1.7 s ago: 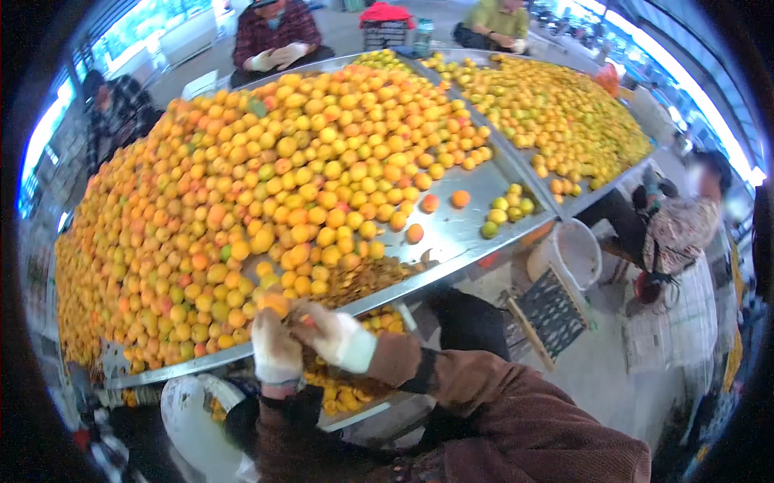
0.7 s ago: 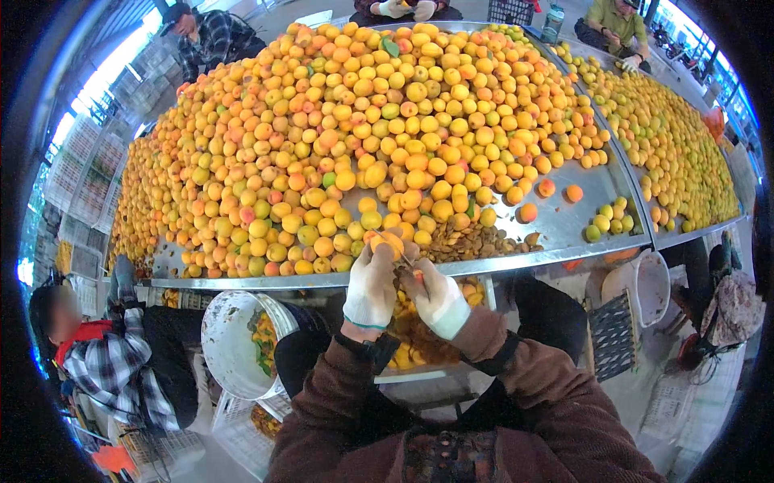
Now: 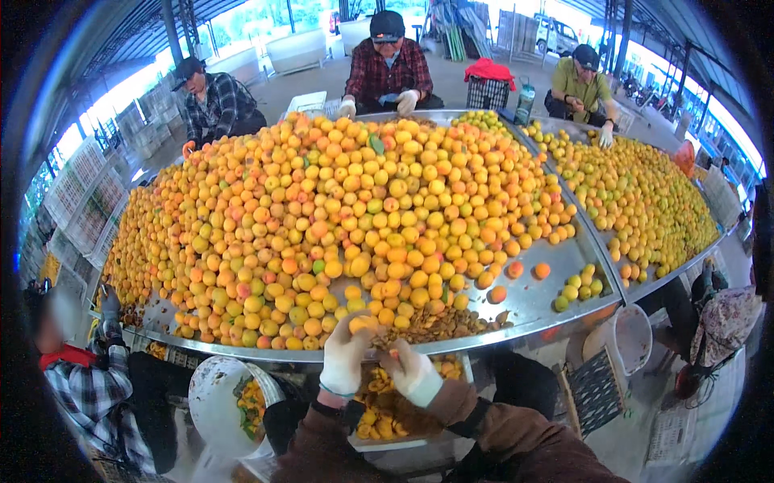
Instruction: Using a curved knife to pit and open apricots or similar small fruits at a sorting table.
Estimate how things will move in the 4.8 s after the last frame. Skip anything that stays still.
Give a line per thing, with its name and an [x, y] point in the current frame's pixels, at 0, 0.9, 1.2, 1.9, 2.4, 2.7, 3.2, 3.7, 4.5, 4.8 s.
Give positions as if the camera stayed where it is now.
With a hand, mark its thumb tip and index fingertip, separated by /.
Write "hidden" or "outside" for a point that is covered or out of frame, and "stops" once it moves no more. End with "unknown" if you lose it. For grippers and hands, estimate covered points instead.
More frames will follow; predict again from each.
curved knife with red handle: [387, 348] [374, 345] [377, 337] [375, 332] [393, 321] [376, 344] [415, 314] [436, 307] [462, 303] [459, 319]
yellow-orange apricot: [364, 327] [359, 329] [354, 330] hidden hidden hidden hidden [396, 342] [417, 362] [417, 362]
left hand: [375, 339]/[371, 320] [365, 339]/[365, 329] [341, 331]/[357, 319] [381, 357]/[386, 343] [389, 352]/[380, 338] [375, 346]/[395, 337] [408, 354]/[408, 346] [392, 346]/[392, 329] [410, 346]/[422, 346] [403, 338]/[422, 339]
right hand: [389, 362]/[396, 353] [378, 361]/[386, 343] [378, 356]/[390, 344] [384, 348]/[397, 345] [389, 333]/[397, 336] [384, 350]/[393, 344] [411, 324]/[414, 326] [425, 312]/[422, 311] [439, 298]/[437, 318] [438, 313]/[437, 322]

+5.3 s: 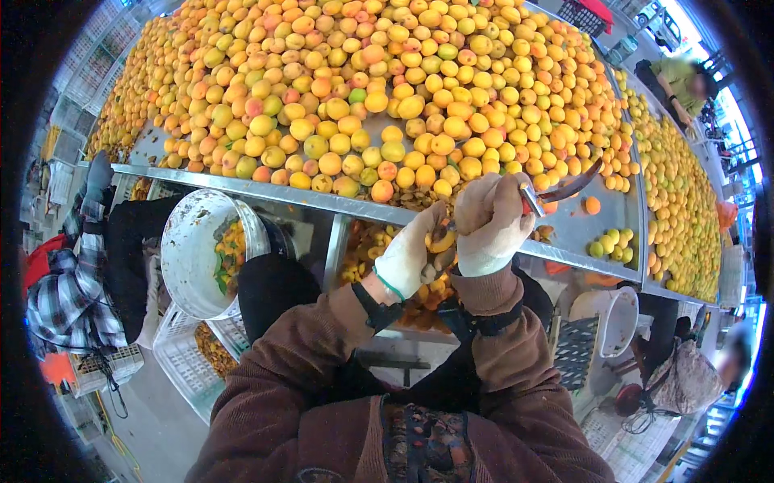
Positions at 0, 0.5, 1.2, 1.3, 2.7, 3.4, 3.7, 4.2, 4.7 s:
curved knife with red handle: [533, 199] [532, 201] [539, 181] [535, 180] [524, 180] [461, 205] [459, 203] [475, 203] [473, 202]
orange blushed apricot: [382, 191] [382, 191] [382, 191] [382, 191] hidden [425, 192] [432, 197] [437, 201] [437, 201]
left hand: [450, 245]/[456, 222] [437, 210]/[458, 219] [455, 242]/[453, 210] [456, 241]/[452, 210] [423, 197]/[401, 187] [423, 197]/[434, 184] [435, 201]/[445, 191] [452, 207]/[456, 196] [452, 210]/[450, 198]
right hand: [502, 177]/[508, 199] [498, 180]/[505, 202] [523, 162]/[510, 195] [520, 162]/[508, 196] [506, 184]/[511, 176] [455, 217]/[447, 216] [453, 217]/[447, 214] [471, 217]/[463, 208] [471, 217]/[462, 206]

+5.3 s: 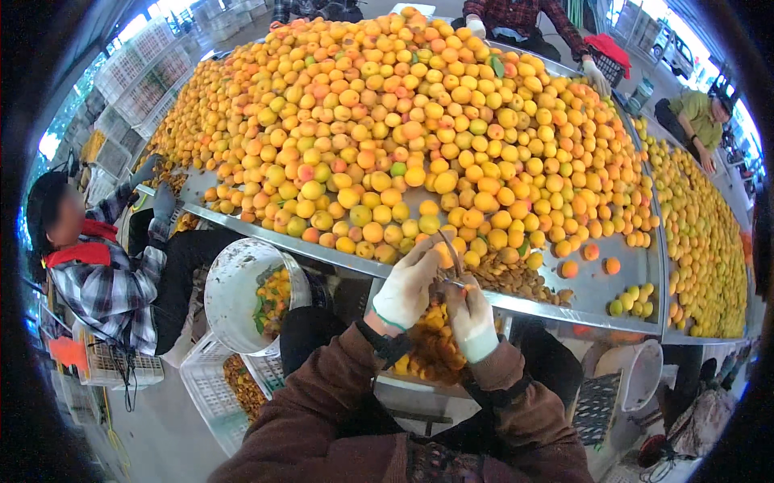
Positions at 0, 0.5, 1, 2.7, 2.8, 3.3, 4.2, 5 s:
curved knife with red handle: [460, 279] [456, 282] [446, 274] [448, 268] [448, 269] [462, 265] [548, 254] [530, 256]
orange blushed apricot: [444, 255] [447, 260] [441, 257] [438, 254] [439, 255] [432, 257] [460, 291] hidden
left hand: [432, 280]/[451, 258] [447, 263]/[456, 250] [431, 268]/[444, 258] [433, 273]/[443, 249] [432, 273]/[442, 248] [425, 277]/[433, 249] [452, 300]/[466, 281] [468, 279]/[463, 280]
right hand: [455, 297]/[456, 288] [450, 296]/[457, 279] [443, 295]/[452, 275] [441, 291]/[452, 272] [442, 292]/[452, 274] [447, 282]/[465, 264] [538, 249]/[525, 268] [506, 250]/[506, 252]

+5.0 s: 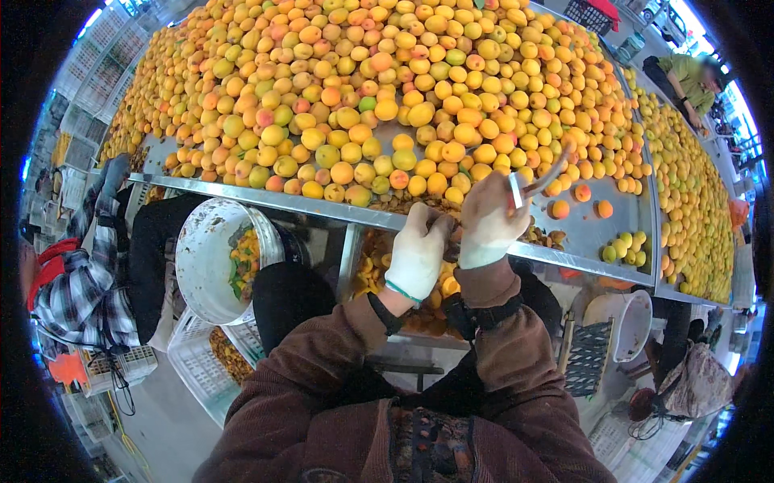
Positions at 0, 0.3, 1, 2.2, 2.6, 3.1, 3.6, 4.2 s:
curved knife with red handle: [519, 192] [538, 183] [492, 211] [552, 168] [471, 172] [432, 172] stops
orange blushed apricot: hidden hidden hidden [433, 191] [411, 174] [431, 229] hidden hidden
left hand: [450, 219]/[445, 220] [451, 221]/[447, 216] [449, 219]/[445, 214] [442, 197]/[441, 184] [419, 177]/[410, 162] [441, 246]/[440, 224] [452, 249]/[447, 241] [407, 205]/[413, 192]
right hand: [491, 185]/[492, 187] [524, 166]/[515, 192] [473, 198]/[482, 193] [538, 153]/[523, 178] [470, 184]/[480, 181] [438, 191]/[447, 177] stops

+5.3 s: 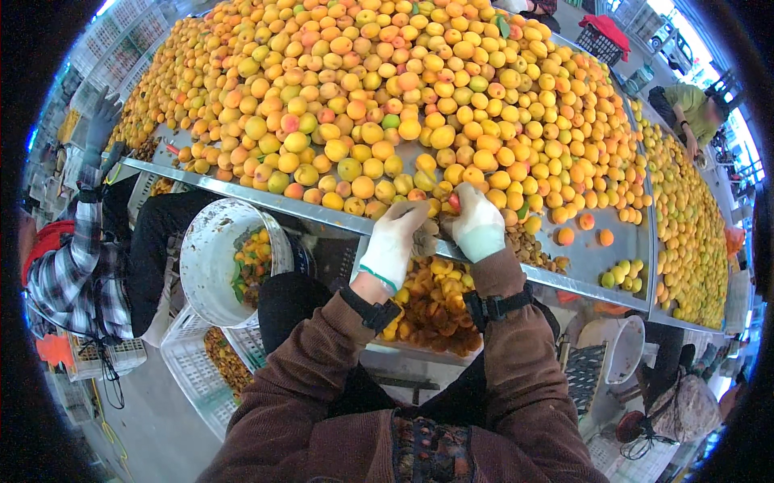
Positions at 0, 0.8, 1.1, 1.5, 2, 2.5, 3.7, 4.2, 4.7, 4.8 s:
curved knife with red handle: [447, 196] [484, 228] [492, 230] [483, 234] [475, 241] [466, 248] [452, 246] [458, 242] stops
yellow apricot with red blush: [431, 208] [447, 217] [456, 228] [448, 226] [454, 224] [449, 225] [441, 227] [443, 225] [444, 218] [446, 218]
left hand: [422, 216]/[432, 209] [452, 227]/[460, 203] [468, 246]/[466, 214] [457, 243]/[456, 201] [463, 240]/[465, 218] [462, 242]/[460, 214] [433, 245]/[447, 215] [428, 235]/[437, 215] [452, 228]/[453, 199] [454, 228]/[459, 202]
right hand: [454, 213]/[464, 200] [479, 244]/[475, 236] [483, 244]/[484, 238] [477, 248]/[472, 246] [471, 256]/[474, 251] [463, 266]/[469, 260] [448, 261]/[457, 245] [452, 255]/[457, 246] [452, 254]/[460, 232] [450, 256]/[459, 229]

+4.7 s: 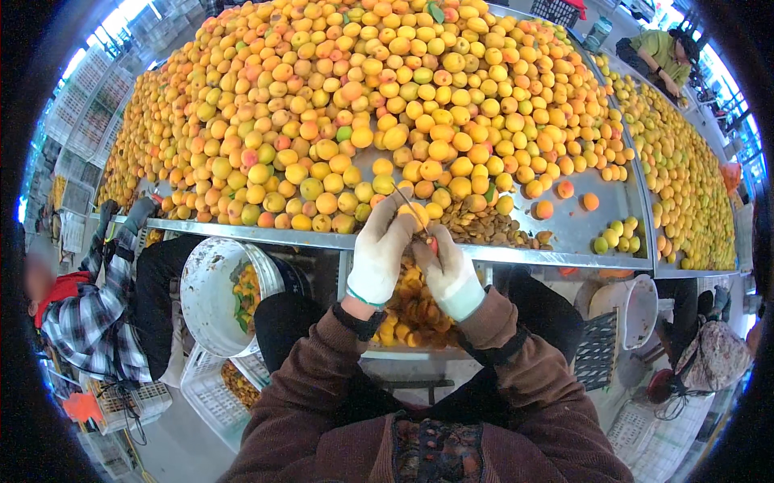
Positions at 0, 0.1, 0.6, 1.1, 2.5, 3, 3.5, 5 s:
curved knife with red handle: [426, 233] [426, 234] [408, 240] [456, 217] [461, 212] [453, 208] [490, 192] [448, 189]
yellow apricot with red blush: [412, 216] [413, 217] [392, 219] [427, 240] [434, 242] [433, 214] hidden hidden
small yellow apricot: hidden hidden hidden hidden hidden hidden [396, 207] [427, 205]
left hand: [414, 225]/[412, 197] [414, 226]/[418, 199] [406, 239]/[404, 209] [406, 256]/[423, 232] [418, 253]/[434, 239] [421, 246]/[429, 222] [435, 239]/[437, 221] [414, 223]/[423, 202]
right hand: [423, 251]/[428, 227] [422, 253]/[427, 225] [415, 259]/[427, 246] [437, 236]/[442, 215] [450, 238]/[442, 229] [441, 229]/[439, 221] [472, 208]/[472, 203] [433, 214]/[444, 186]

